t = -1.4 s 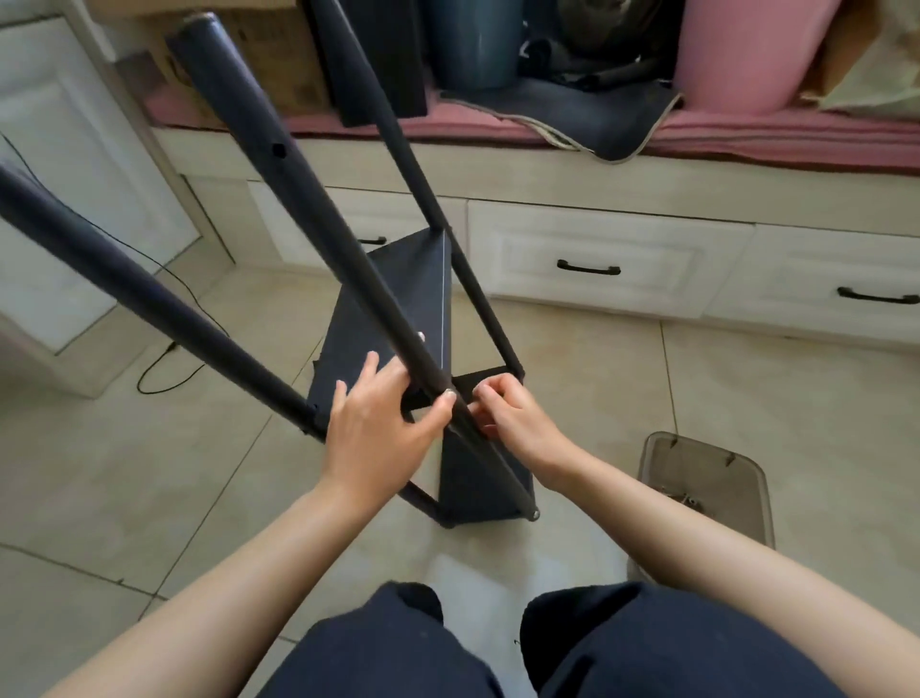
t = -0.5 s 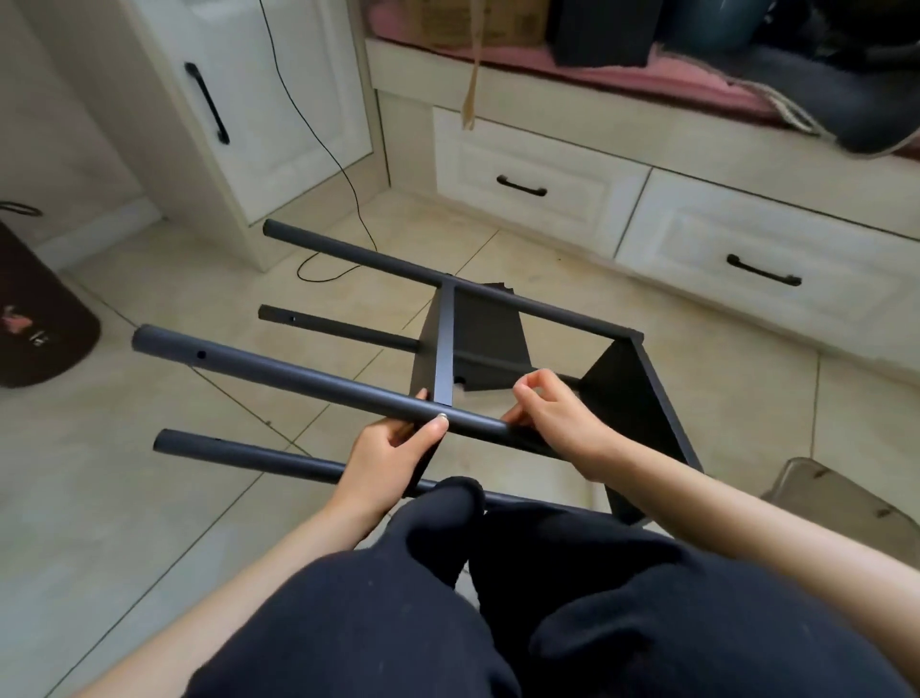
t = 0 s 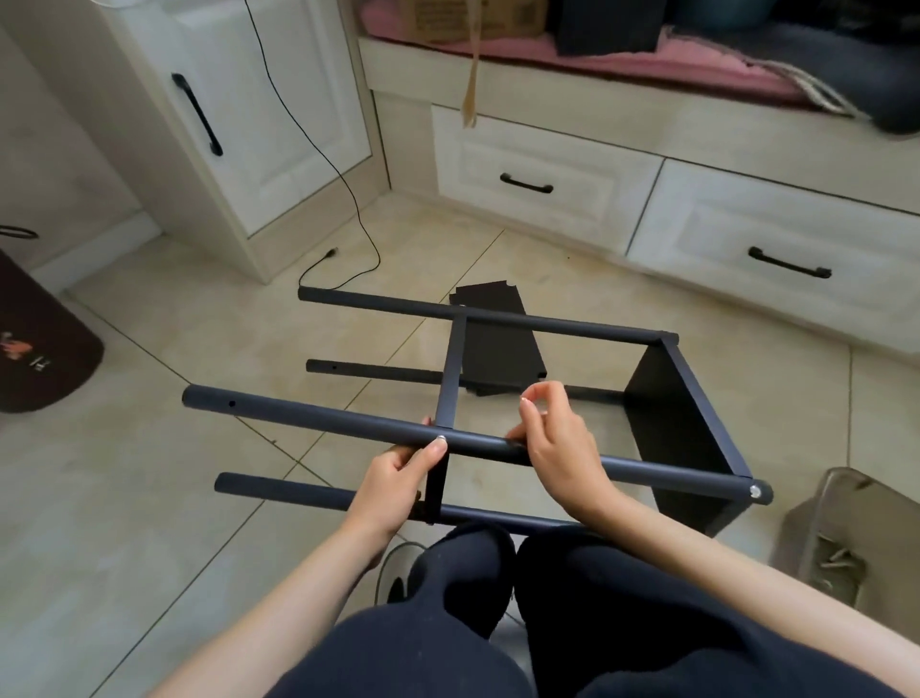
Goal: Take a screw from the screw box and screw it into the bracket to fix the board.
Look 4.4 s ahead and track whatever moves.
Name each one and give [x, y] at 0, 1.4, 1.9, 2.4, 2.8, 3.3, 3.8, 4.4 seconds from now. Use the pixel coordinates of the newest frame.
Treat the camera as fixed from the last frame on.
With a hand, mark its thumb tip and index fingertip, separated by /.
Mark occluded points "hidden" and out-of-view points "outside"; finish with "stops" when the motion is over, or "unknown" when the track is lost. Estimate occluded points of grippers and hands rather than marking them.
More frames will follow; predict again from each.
black shelf rack: [453, 389] [459, 406] [458, 399] stops
left hand: [445, 438]/[443, 439] [447, 495]/[453, 428] [448, 500]/[461, 469] [445, 502]/[463, 464] [445, 499]/[462, 438] stops
right hand: [524, 400]/[522, 403] [515, 451]/[514, 454] [505, 455]/[504, 464] [463, 474]/[461, 468] [450, 476]/[454, 474] [449, 483]/[457, 477] [449, 480]/[455, 482] [451, 487]/[457, 484]

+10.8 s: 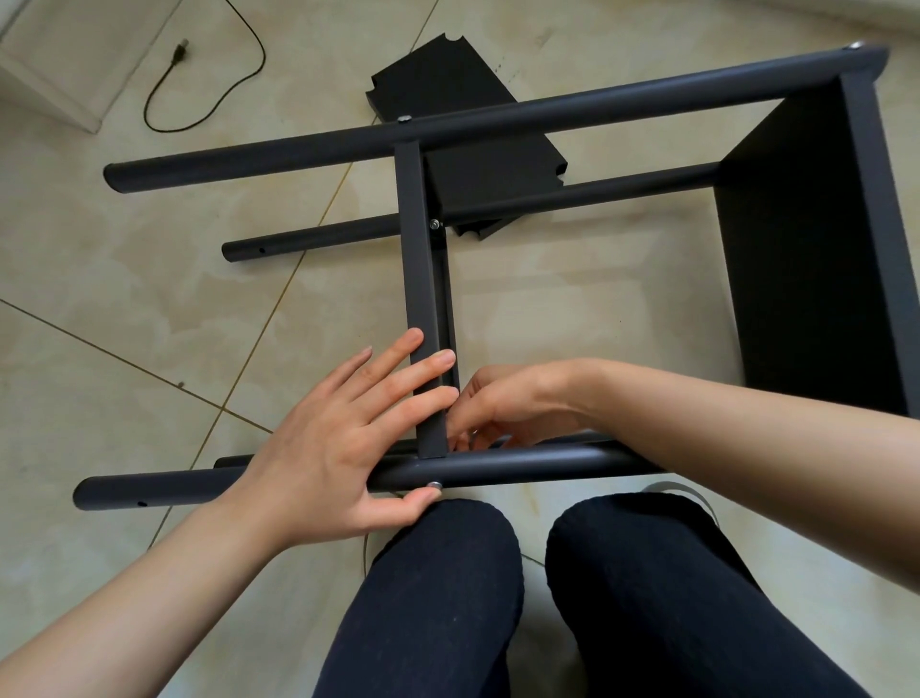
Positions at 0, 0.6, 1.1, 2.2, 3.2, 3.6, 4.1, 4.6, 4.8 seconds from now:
black shelf rack: [423, 295] [423, 295] [423, 296] [428, 293] [431, 303] [436, 285] [455, 241] outside outside
left hand: [439, 484]/[453, 386] [440, 486]/[455, 386] [439, 485]/[453, 386] [438, 485]/[451, 387] [295, 475]/[299, 461] [288, 455]/[259, 417] [251, 401]/[187, 349] unknown
right hand: [446, 444]/[459, 451] [443, 442]/[452, 444] [438, 438]/[456, 450] [451, 430]/[470, 448] [487, 466]/[471, 444] [494, 443]/[468, 414] [542, 406]/[499, 379] [887, 329]/[822, 237] outside

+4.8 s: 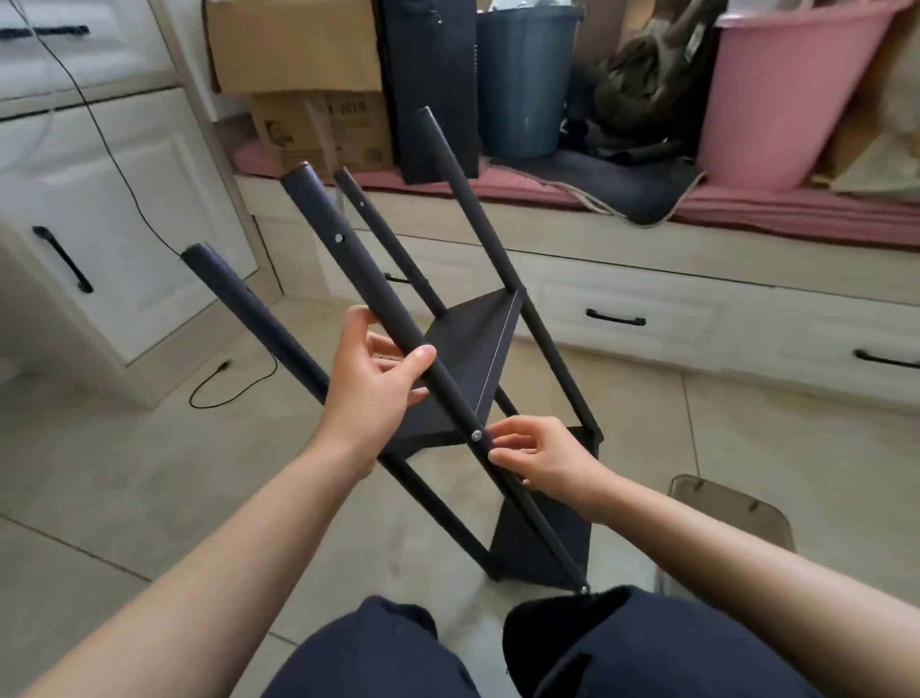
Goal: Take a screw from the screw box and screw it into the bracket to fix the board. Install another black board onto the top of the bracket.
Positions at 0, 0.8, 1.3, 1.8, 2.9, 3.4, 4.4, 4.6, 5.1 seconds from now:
black shelf rack: [457, 367] [526, 368] [505, 375] [531, 365] [567, 378] stops
black notched board: [394, 418] [394, 418] [394, 418] [394, 418] [394, 418] [394, 418] [385, 405] stops
left hand: [429, 339]/[401, 319] [504, 366]/[512, 329] [442, 372]/[451, 331] [432, 326]/[436, 291] [400, 400]/[401, 381] [322, 450]/[327, 442] [378, 444]/[370, 447] stops
right hand: [488, 451]/[479, 434] [650, 368]/[649, 366] [661, 311]/[659, 303] [683, 346]/[693, 315] [601, 409]/[603, 392] [408, 443]/[411, 437] [425, 426]/[451, 428] [423, 430]/[446, 436] [416, 436]/[435, 440]

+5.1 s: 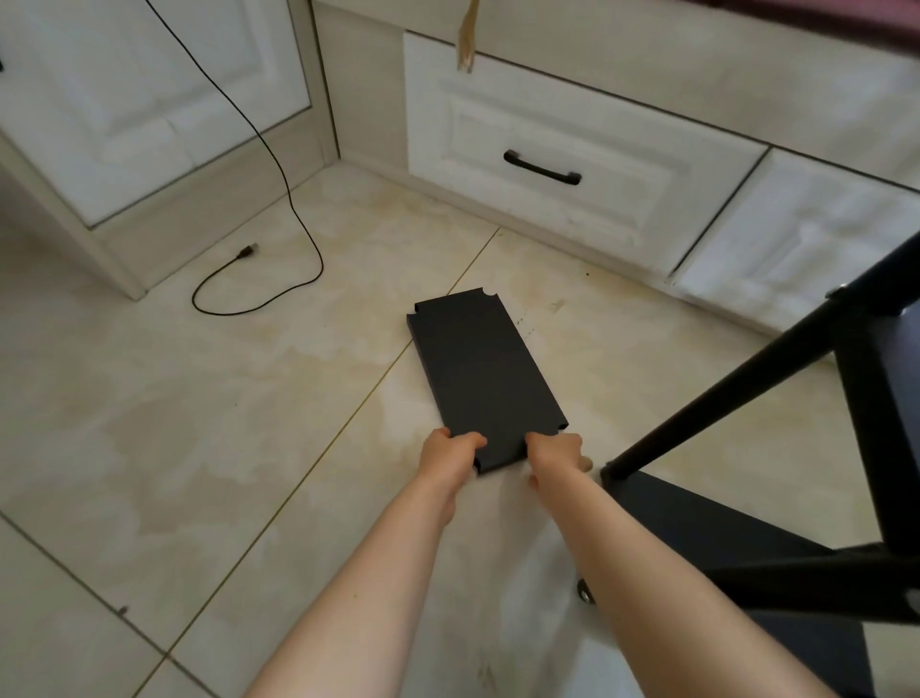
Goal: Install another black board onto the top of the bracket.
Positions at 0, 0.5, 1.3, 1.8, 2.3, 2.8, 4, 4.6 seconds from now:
black notched board: [484, 379] [488, 383] [460, 529] hidden hidden hidden hidden hidden
left hand: [479, 440]/[468, 435] [458, 431]/[447, 430] [216, 430]/[242, 439] unknown
right hand: [533, 438]/[556, 445] [514, 434]/[545, 437] [706, 696]/[674, 626] unknown

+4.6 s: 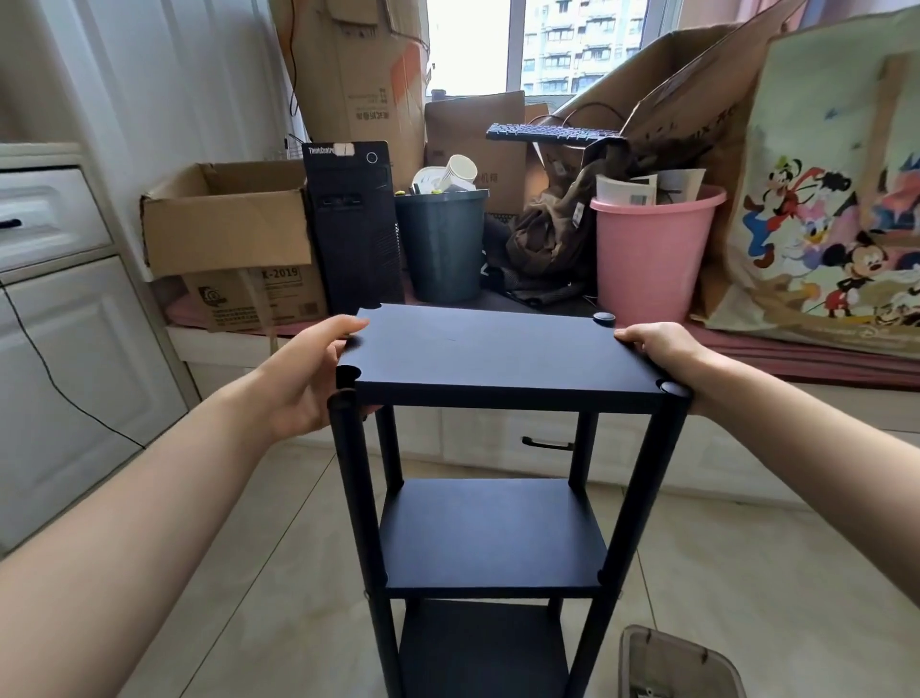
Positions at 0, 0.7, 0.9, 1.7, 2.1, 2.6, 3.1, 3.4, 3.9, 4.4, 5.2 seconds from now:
black notched board: [503, 354] [504, 350] [505, 351] [509, 348] [505, 344] [507, 353] [507, 356] [507, 368] [504, 392] [502, 399] [499, 405]
left hand: [371, 324]/[388, 348] [386, 312]/[391, 348] [387, 315]/[391, 354] [403, 309]/[399, 358] [385, 304]/[387, 337] [388, 342]/[399, 353] [389, 341]/[390, 360] [394, 359]/[400, 378] [396, 380]/[392, 400] [396, 389]/[403, 406] [386, 391]/[403, 404]
right hand: [614, 335]/[612, 351] [624, 333]/[621, 349] [624, 333]/[619, 347] [624, 326]/[622, 343] [619, 327]/[612, 339] [622, 328]/[623, 350] [620, 327]/[618, 344] [617, 336]/[614, 353] [612, 367]/[609, 385] [611, 368]/[607, 389] [652, 404]/[642, 415]

